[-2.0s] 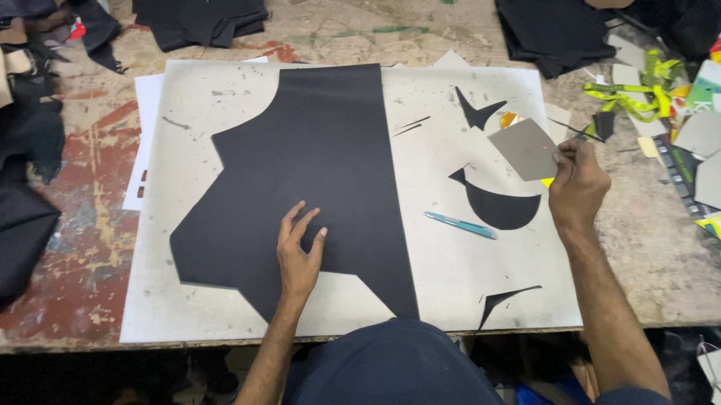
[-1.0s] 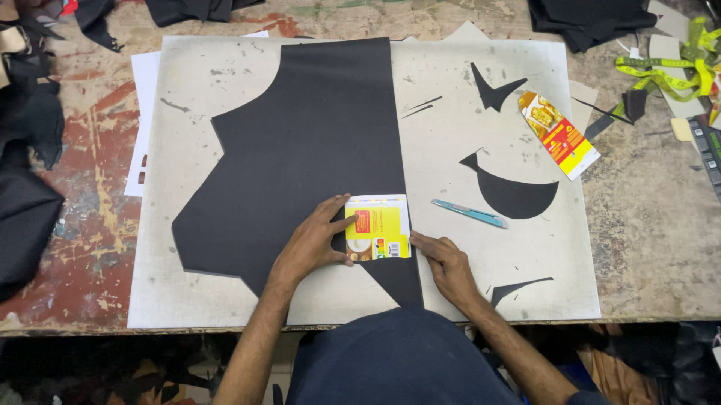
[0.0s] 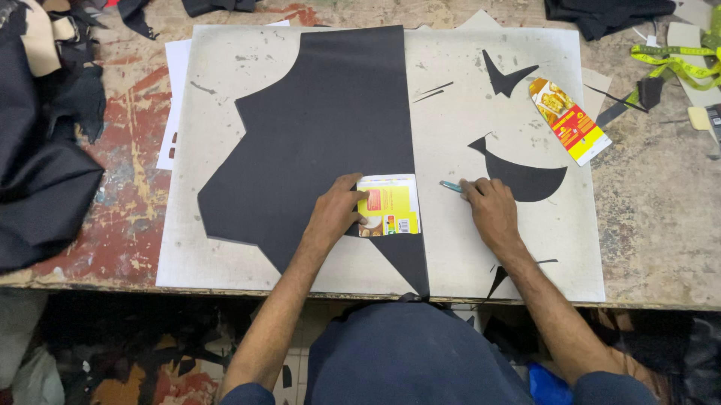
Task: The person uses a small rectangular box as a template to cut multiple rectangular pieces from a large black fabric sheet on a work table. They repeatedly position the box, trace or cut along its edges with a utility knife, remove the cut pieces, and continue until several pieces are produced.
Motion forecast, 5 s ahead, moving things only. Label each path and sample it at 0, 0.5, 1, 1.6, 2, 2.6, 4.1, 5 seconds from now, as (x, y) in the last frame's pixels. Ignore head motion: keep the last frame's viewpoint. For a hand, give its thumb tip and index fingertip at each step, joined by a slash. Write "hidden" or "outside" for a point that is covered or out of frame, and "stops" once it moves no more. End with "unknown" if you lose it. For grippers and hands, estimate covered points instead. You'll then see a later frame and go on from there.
teal utility knife: (460, 189) (448, 218) (390, 228) (454, 225) (427, 237) (375, 173) (359, 192) (427, 224)
left hand: (362, 219)/(368, 195) (356, 212)/(361, 198) (366, 202)/(377, 191) (366, 207)/(381, 189) (368, 206)/(380, 189) (385, 225)/(389, 188) (391, 179)/(392, 173) (378, 225)/(384, 170)
right hand: (467, 196)/(463, 183) (449, 223)/(437, 204) (388, 232)/(370, 229) (465, 220)/(431, 224) (442, 240)/(427, 240) (375, 175)/(366, 170) (361, 192)/(362, 177) (416, 228)/(427, 211)

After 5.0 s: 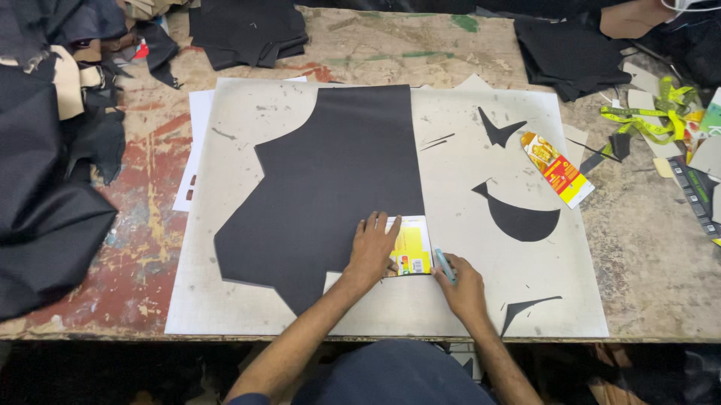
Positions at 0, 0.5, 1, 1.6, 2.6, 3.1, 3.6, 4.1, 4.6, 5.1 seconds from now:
yellow printed rectangular cardboard template: (408, 245) (392, 210) (395, 192) (399, 191) (398, 190) (398, 190) (380, 174) (400, 189) stops
teal utility knife: (445, 266) (441, 256) (426, 258) (471, 244) (432, 219) (432, 220) (440, 220) (431, 217) (431, 218) (439, 212)
black rectangular fabric piece: hidden (400, 253) (401, 253) (459, 262) (475, 260) stops
left hand: (395, 269)/(399, 216) (385, 196)/(384, 183) (389, 177)/(390, 164) (392, 175)/(391, 162) (380, 226)/(384, 186) (380, 225)/(386, 180) (369, 178)/(361, 177) (387, 202)/(365, 182) (377, 225)/(380, 179) (373, 221)/(379, 182)
right hand: (433, 270)/(441, 253) (425, 263)/(439, 261) (417, 264)/(428, 255) (464, 245)/(470, 233) (425, 218)/(429, 214) (424, 220)/(429, 218) (430, 218)/(433, 209) (422, 219)/(426, 209) (425, 219)/(427, 209) (432, 212)/(437, 204)

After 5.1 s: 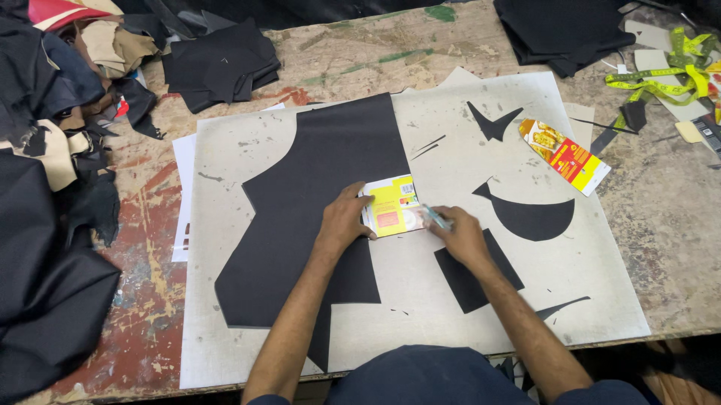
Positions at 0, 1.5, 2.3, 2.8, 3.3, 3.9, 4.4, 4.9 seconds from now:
yellow printed rectangular cardboard template: (392, 206) (390, 197) (390, 197) (390, 197) (390, 197) (342, 165) (337, 160) (340, 208)
teal utility knife: (438, 219) (508, 153) (367, 190) (393, 279) (441, 222) (417, 199) (486, 222) (521, 268)
black rectangular fabric piece: hidden hidden hidden hidden hidden (390, 207) (446, 231) (482, 255)
left hand: (370, 239)/(370, 197) (384, 221)/(401, 192) (373, 176)/(392, 176) (389, 178)/(401, 177) (397, 221)/(393, 178) (330, 168)/(318, 162) (322, 163)/(308, 157) (326, 198)/(327, 183)
right hand: (430, 221)/(435, 210) (491, 163)/(479, 156) (364, 195)/(365, 180) (392, 286)/(391, 264) (436, 225)/(445, 214) (408, 211)/(424, 208) (466, 232)/(469, 236) (505, 273)/(528, 245)

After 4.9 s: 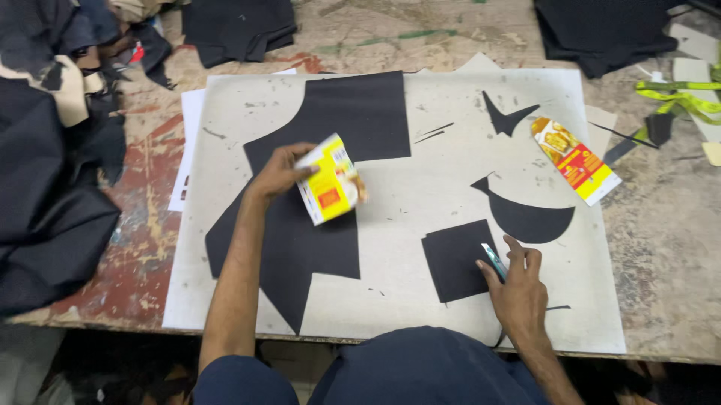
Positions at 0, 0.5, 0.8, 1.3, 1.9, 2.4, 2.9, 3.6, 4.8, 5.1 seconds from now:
yellow printed rectangular cardboard template: (330, 180) (322, 230) (326, 233) (331, 231) (335, 232) stops
teal utility knife: (496, 262) (391, 282) (356, 273) (361, 271) (366, 276) (373, 270) (330, 263) (378, 250) (344, 190) (352, 196)
large black fabric sheet: (302, 183) (302, 183) (302, 183) (297, 178) (298, 167) stops
left hand: (317, 168)/(321, 153) (319, 216)/(321, 197) (322, 221)/(323, 203) (261, 249)/(238, 224) (306, 269)/(318, 224) (304, 264)/(319, 226) (319, 231)/(336, 218) (323, 238)/(351, 221) (326, 264)/(348, 226) (323, 262)/(348, 226)
right hand: (480, 265)/(507, 241) (386, 285)/(380, 266) (356, 279)/(351, 258) (360, 277)/(353, 255) (363, 278)/(358, 257) (365, 272)/(367, 251) (322, 265)/(317, 258) (356, 262)/(349, 253) (323, 199)/(318, 196) (331, 208)/(328, 199)

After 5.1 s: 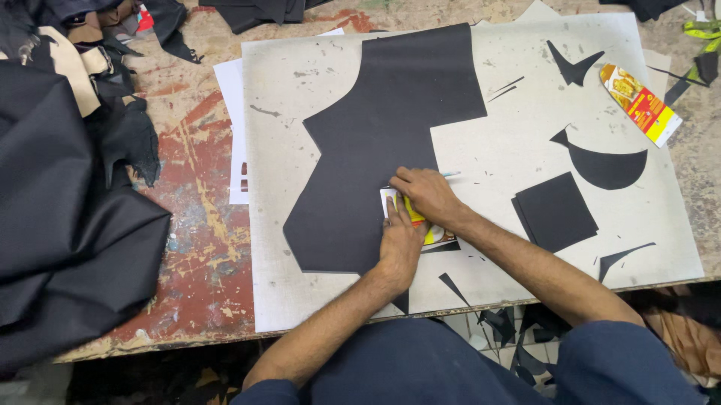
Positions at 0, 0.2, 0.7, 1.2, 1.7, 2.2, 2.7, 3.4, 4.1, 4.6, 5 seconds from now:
yellow printed rectangular cardboard template: (418, 216) (418, 216) (418, 216) (418, 216) (418, 216) (418, 216) (366, 217) (349, 226) (343, 228) (345, 228) (353, 229)
teal utility knife: (426, 178) (502, 172) (409, 248) (379, 206) (390, 249) (440, 259) (462, 230) (468, 225) (567, 190) (569, 207) (503, 222)
black rectangular fabric piece: hidden hidden hidden hidden hidden hidden (419, 214) (435, 216) (528, 173) (525, 189) (508, 201)
left hand: (406, 251)/(429, 211) (402, 246)/(432, 211) (392, 195)/(412, 194) (383, 193)/(411, 189) (388, 190)/(416, 188) (402, 247)/(405, 193) (347, 204)/(351, 187) (325, 215)/(327, 193) (389, 264)/(382, 215) (359, 260)/(359, 212) (340, 270)/(339, 221)
right hand: (403, 192)/(398, 183) (481, 182)/(464, 171) (406, 254)/(408, 237) (376, 206)/(375, 190) (386, 251)/(386, 234) (436, 267)/(440, 249) (442, 233)/(455, 233) (455, 231)/(474, 224) (544, 189)/(562, 188) (549, 196)/(549, 183) (489, 225)/(504, 213)

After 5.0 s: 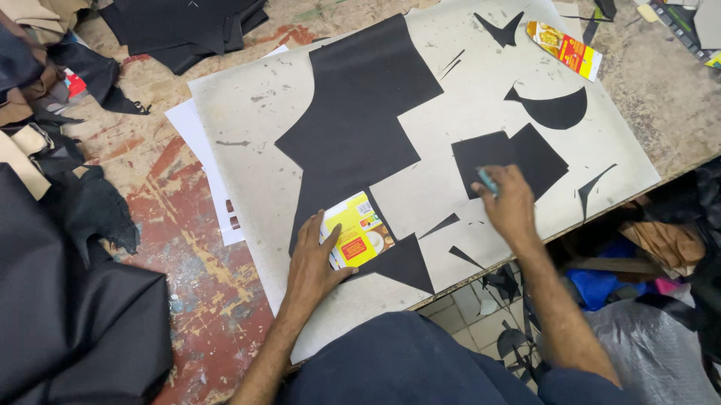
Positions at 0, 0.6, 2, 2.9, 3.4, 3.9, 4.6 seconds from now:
teal utility knife: (488, 181) (430, 274) (434, 280) (423, 281) (423, 282) (424, 280) (415, 280)
left hand: (355, 275)/(338, 229) (309, 244)/(284, 226) (351, 271)/(339, 227) (302, 239)/(289, 235) (296, 235)/(290, 234) (295, 236)/(288, 235) (356, 270)/(338, 220)
right hand: (476, 188)/(485, 173) (421, 277)/(435, 271) (430, 285)/(437, 278) (420, 282)/(426, 276) (420, 282)/(424, 270) (422, 283)/(424, 269) (416, 285)/(412, 262)

